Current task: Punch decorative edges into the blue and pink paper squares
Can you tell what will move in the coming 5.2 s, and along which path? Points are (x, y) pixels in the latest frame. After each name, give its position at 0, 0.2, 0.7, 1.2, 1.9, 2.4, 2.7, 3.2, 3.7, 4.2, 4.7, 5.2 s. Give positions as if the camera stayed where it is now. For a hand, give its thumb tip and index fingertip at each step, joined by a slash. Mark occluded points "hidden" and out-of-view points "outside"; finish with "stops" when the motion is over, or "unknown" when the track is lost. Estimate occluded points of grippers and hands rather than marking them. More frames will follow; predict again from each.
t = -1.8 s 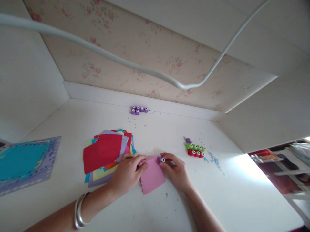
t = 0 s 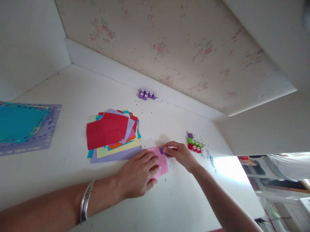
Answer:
purple craft punch: (162, 151) (162, 151) (162, 151) (163, 150) (172, 152) (192, 141) (202, 136) (196, 138) stops
purple craft punch: (145, 97) (145, 97) (145, 97) (145, 97) (145, 97) (145, 97) (145, 97) (145, 97) (145, 97) (148, 101) (170, 135) (169, 146)
left hand: (158, 181)/(161, 168) (159, 182)/(161, 169) (159, 183)/(161, 169) (159, 183)/(161, 169) (159, 183)/(162, 169) (158, 178)/(162, 170) (158, 176)/(163, 169) (159, 177)/(162, 169) (156, 174)/(159, 169) (158, 181)/(157, 170) (155, 158)/(155, 149) (152, 153)/(153, 148)
right hand: (164, 149)/(163, 149) (164, 149)/(163, 149) (164, 148)/(163, 149) (163, 149)/(164, 150) (174, 149)/(171, 148) unknown

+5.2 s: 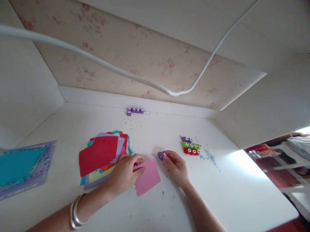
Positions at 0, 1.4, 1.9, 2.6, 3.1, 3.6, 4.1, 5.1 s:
purple craft punch: (161, 155) (156, 159) (156, 158) (155, 159) (154, 160) (151, 164) (148, 166) (148, 167)
left hand: (143, 167)/(144, 161) (144, 160)/(145, 164) (143, 160)/(144, 164) (143, 160)/(144, 166) (143, 160)/(144, 164) (145, 174)/(149, 166) (148, 189)/(150, 178) (151, 197)/(149, 180)
right hand: (164, 156)/(163, 153) (160, 162)/(158, 157) (160, 162)/(158, 157) (161, 163)/(158, 160) (160, 165)/(155, 162) (156, 167)/(152, 163) (153, 161)/(151, 161) (153, 164)/(153, 164)

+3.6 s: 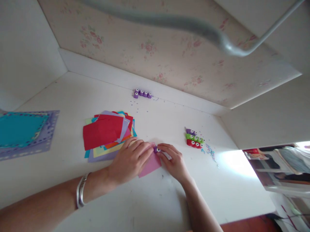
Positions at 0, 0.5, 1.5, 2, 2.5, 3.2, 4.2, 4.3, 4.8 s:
purple craft punch: (157, 150) (155, 150) (155, 151) (154, 151) (161, 151) (195, 134) stops
left hand: (150, 157)/(154, 151) (151, 171)/(152, 162) (152, 178)/(151, 163) (151, 178)/(152, 164) (150, 177)/(153, 164) (151, 176)/(155, 164) (152, 176)/(155, 163) (152, 175)/(155, 162) (149, 159)/(145, 148)
right hand: (160, 153)/(156, 149) (158, 147)/(155, 146) (156, 150)/(156, 149) (156, 149)/(157, 151) (164, 150)/(162, 150) (198, 136)/(196, 133) (195, 123)/(191, 122) (183, 118)/(179, 118) (138, 98)/(136, 91)

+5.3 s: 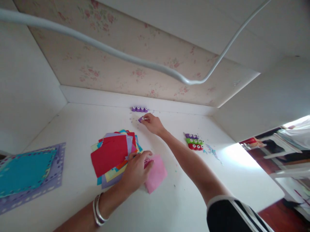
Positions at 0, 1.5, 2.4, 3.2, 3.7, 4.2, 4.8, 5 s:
purple craft punch: (141, 120) (163, 154) (161, 158) (160, 161) (159, 161) (160, 161) (167, 159) (171, 158)
left hand: (152, 161)/(153, 155) (153, 157)/(154, 157) (152, 156)/(152, 157) (160, 181)/(162, 172) (162, 183)/(161, 174) stops
right hand: (143, 121)/(143, 119) (164, 158)/(163, 152) (163, 162)/(160, 156) (163, 160)/(160, 160) (162, 160)/(160, 160) (161, 160)/(160, 159) (169, 157)/(167, 157) (172, 155)/(169, 153)

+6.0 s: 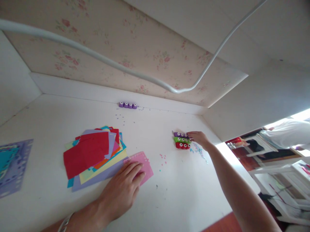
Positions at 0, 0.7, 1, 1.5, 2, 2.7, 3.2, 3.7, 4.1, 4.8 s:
pink paper square: (141, 168) (141, 168) (139, 171) (135, 172) (138, 168) (139, 170) (139, 170) (138, 171) (138, 170) (137, 173)
purple craft punch: (135, 106) (135, 106) (135, 107) (141, 117) (151, 147) (150, 153) (149, 154) (149, 154) (148, 155) (145, 159)
left hand: (137, 183)/(147, 174) (137, 182)/(145, 174) (136, 173)/(140, 163) (134, 168)/(136, 155) (132, 160)/(134, 155) (134, 159)/(135, 156) (134, 160)/(136, 157) (134, 160)/(136, 157) (134, 159)/(135, 156) (135, 169)/(139, 163)
right hand: (189, 134)/(187, 134) (158, 120)/(155, 117) (136, 111)/(134, 105) (139, 117)/(138, 114) (152, 149)/(151, 143) (151, 157)/(149, 151) (150, 159)/(148, 152) (150, 159)/(148, 153) (149, 160)/(147, 155) (146, 159)/(143, 154)

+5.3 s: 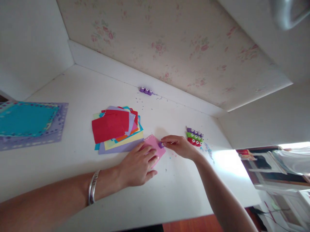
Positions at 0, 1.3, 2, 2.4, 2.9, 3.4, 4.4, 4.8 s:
purple craft punch: (161, 145) (158, 144) (158, 143) (162, 143) (175, 140) (199, 122) (192, 124) (192, 124)
right hand: (165, 145)/(160, 143) (162, 144)/(159, 142) (161, 144)/(160, 143) (165, 144)/(162, 142) (174, 141)/(171, 141) (197, 124)/(194, 123) (163, 104)/(159, 99) (151, 94)/(148, 93)

